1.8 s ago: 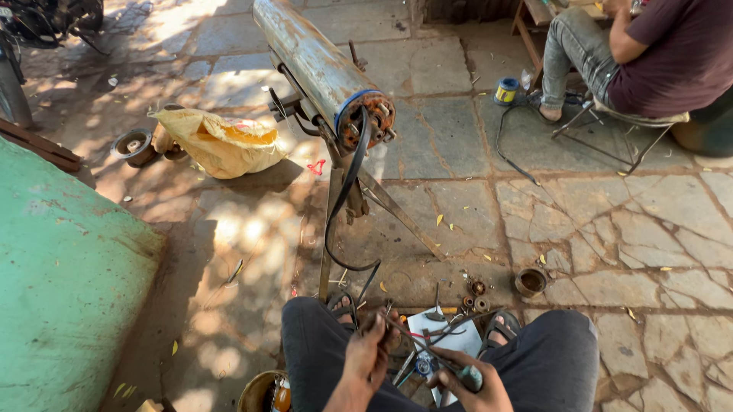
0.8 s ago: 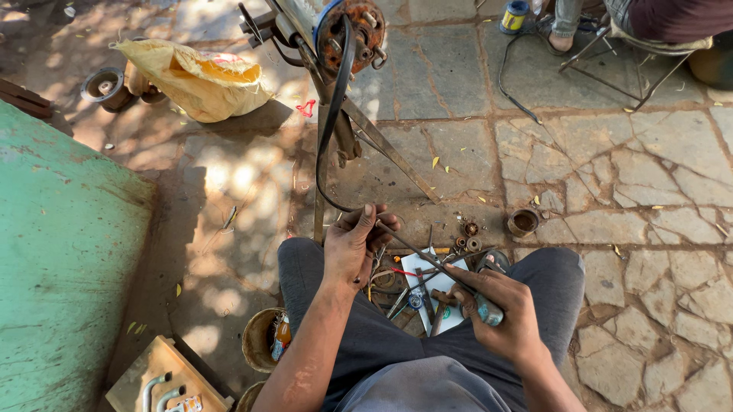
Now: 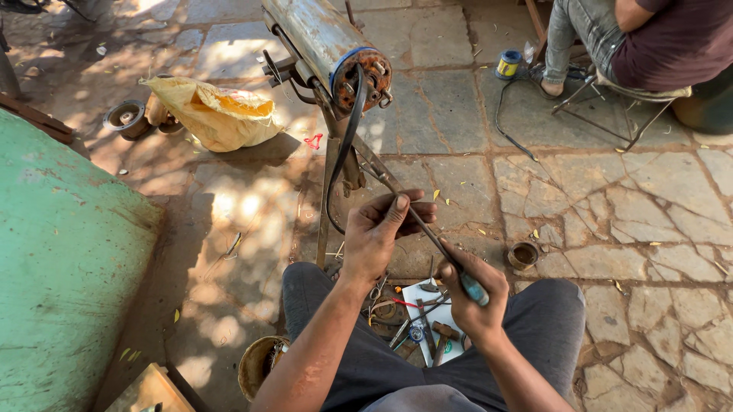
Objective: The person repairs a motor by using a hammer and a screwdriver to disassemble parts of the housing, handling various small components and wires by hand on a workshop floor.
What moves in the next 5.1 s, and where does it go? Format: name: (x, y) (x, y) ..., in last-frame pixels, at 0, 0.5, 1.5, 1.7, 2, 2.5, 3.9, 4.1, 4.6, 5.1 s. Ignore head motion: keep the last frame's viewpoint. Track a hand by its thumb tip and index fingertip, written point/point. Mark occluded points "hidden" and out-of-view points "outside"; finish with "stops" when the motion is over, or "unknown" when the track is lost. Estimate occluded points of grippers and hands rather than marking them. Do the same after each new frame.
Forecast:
teal-handled socket screwdriver: (449, 257) (493, 220) (456, 123) (480, 118) (485, 122) (487, 127) (464, 120) (461, 150) (458, 157) (439, 156)
cylindrical steel pump motor: (328, 44) (328, 44) (328, 44) (328, 44) (328, 44) (328, 44) (326, 34) (303, 39) outside outside
black power cable: (332, 183) (391, 178) (433, 155) (418, 196) stops
left hand: (397, 203)/(411, 197) (392, 191)/(395, 182) (438, 151)/(431, 144) (434, 112)/(453, 100) (437, 87)/(451, 77) (432, 91)/(448, 82) (411, 78)/(414, 100) (401, 47)/(411, 56) (398, 48)/(413, 68) (400, 43)/(416, 68)
right hand: (442, 268)/(446, 243) (489, 236)/(495, 215) (480, 144)/(463, 122) (482, 114)/(484, 115) (478, 178)/(540, 105) (519, 131)/(529, 141) (514, 154)/(529, 143) (493, 197)/(497, 195) (444, 182)/(453, 186) (463, 229)/(476, 219)

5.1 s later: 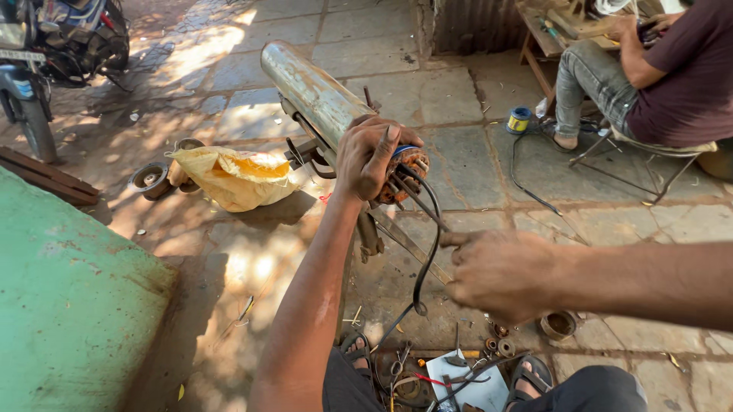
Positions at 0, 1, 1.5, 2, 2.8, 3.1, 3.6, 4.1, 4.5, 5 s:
teal-handled socket screwdriver: (442, 227) (449, 227) (488, 247) (442, 233) (438, 251) (437, 246) (429, 260) (440, 332) (458, 314) (441, 291)
left hand: (395, 126)/(414, 143) (401, 131)/(421, 146) (409, 129)/(425, 143) (397, 136)/(417, 152) (398, 130)/(411, 149) (410, 129)/(418, 147) (415, 128)/(419, 143) (401, 117)/(408, 135) stops
right hand: (472, 307)/(486, 298) (466, 307)/(476, 294) (501, 276)/(497, 253) (486, 296)/(491, 295) (435, 303)/(440, 288) (419, 277)/(439, 280) (410, 311)/(430, 306) (432, 378)/(449, 365) (449, 355)/(462, 346) (429, 350)/(453, 340)

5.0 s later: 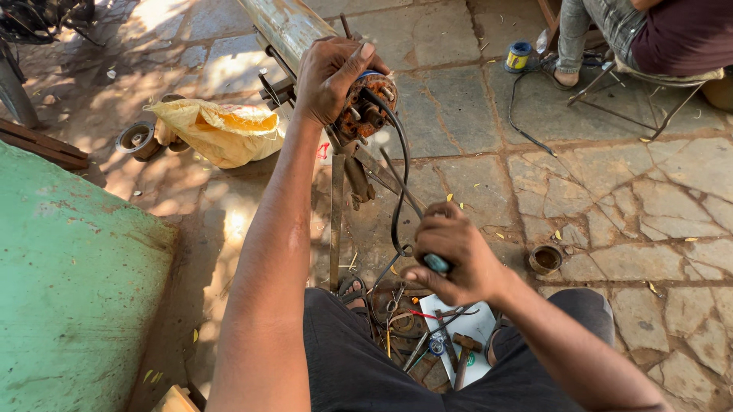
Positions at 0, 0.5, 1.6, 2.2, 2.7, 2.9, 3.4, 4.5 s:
teal-handled socket screwdriver: (420, 223) (429, 198) (426, 209) (415, 189) (447, 192) (425, 189) (412, 176) (419, 179)
cylindrical steel pump motor: (309, 48) (311, 53) (316, 35) (322, 33) (318, 50) (314, 42) (314, 50) (316, 55)
left hand: (370, 47)/(381, 70) (374, 54)/(384, 76) (405, 119)/(398, 106) (428, 104)/(412, 100) (391, 167)/(365, 81) (397, 149)/(355, 81) (393, 159)/(371, 76) (384, 148)/(384, 76)
right hand: (408, 276)/(432, 268) (413, 247)/(442, 238) (426, 268)/(450, 254) (425, 218)/(429, 230) (433, 246)/(471, 247) (411, 251)/(452, 247) (421, 239)/(443, 235) (434, 253)/(465, 249)

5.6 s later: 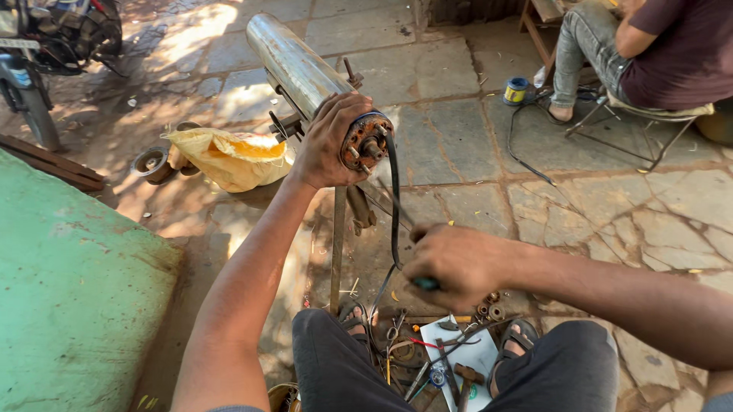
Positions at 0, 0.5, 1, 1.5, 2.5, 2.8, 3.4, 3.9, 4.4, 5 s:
teal-handled socket screwdriver: (413, 235) (435, 224) (428, 203) (424, 172) (427, 184) (443, 183) (437, 166) (436, 199) (442, 222) (442, 206)
cylindrical steel pump motor: (315, 85) (319, 88) (333, 89) (323, 85) (335, 80) (326, 77) (321, 84) (333, 76) (331, 74) (334, 81)
left hand: (371, 163)/(366, 107) (373, 167)/(371, 110) (379, 167)/(373, 116) (380, 161)/(374, 112) (388, 164)/(379, 109) (386, 161)/(382, 101) (386, 162)/(381, 105) (397, 168)/(386, 111) (395, 146)/(388, 94) (392, 152)/(387, 99)
right hand: (421, 291)/(437, 284) (433, 276)/(456, 278) (424, 259)/(443, 257) (459, 233)/(473, 237) (425, 225)/(436, 230) (506, 183)/(486, 205) (461, 239)/(456, 215) (428, 265)/(443, 248) (434, 271)/(456, 262) (427, 251)/(456, 246)

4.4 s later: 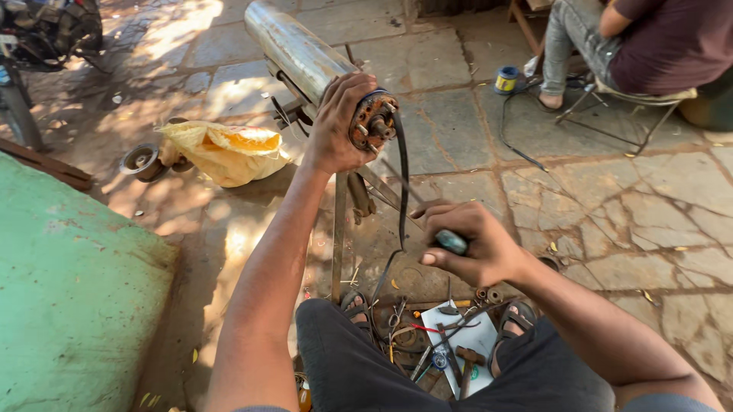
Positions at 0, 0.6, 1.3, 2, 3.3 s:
teal-handled socket screwdriver: (426, 211) (426, 196) (424, 200) (421, 202) (482, 335)
left hand: (381, 140)/(372, 88) (377, 145)/(371, 93) (375, 143)/(366, 98) (380, 151)/(372, 102) (354, 183)/(336, 163)
right hand: (420, 258)/(441, 249) (413, 240)/(441, 234) (418, 261)/(448, 243) (415, 267)/(450, 252) (489, 284)/(486, 296)

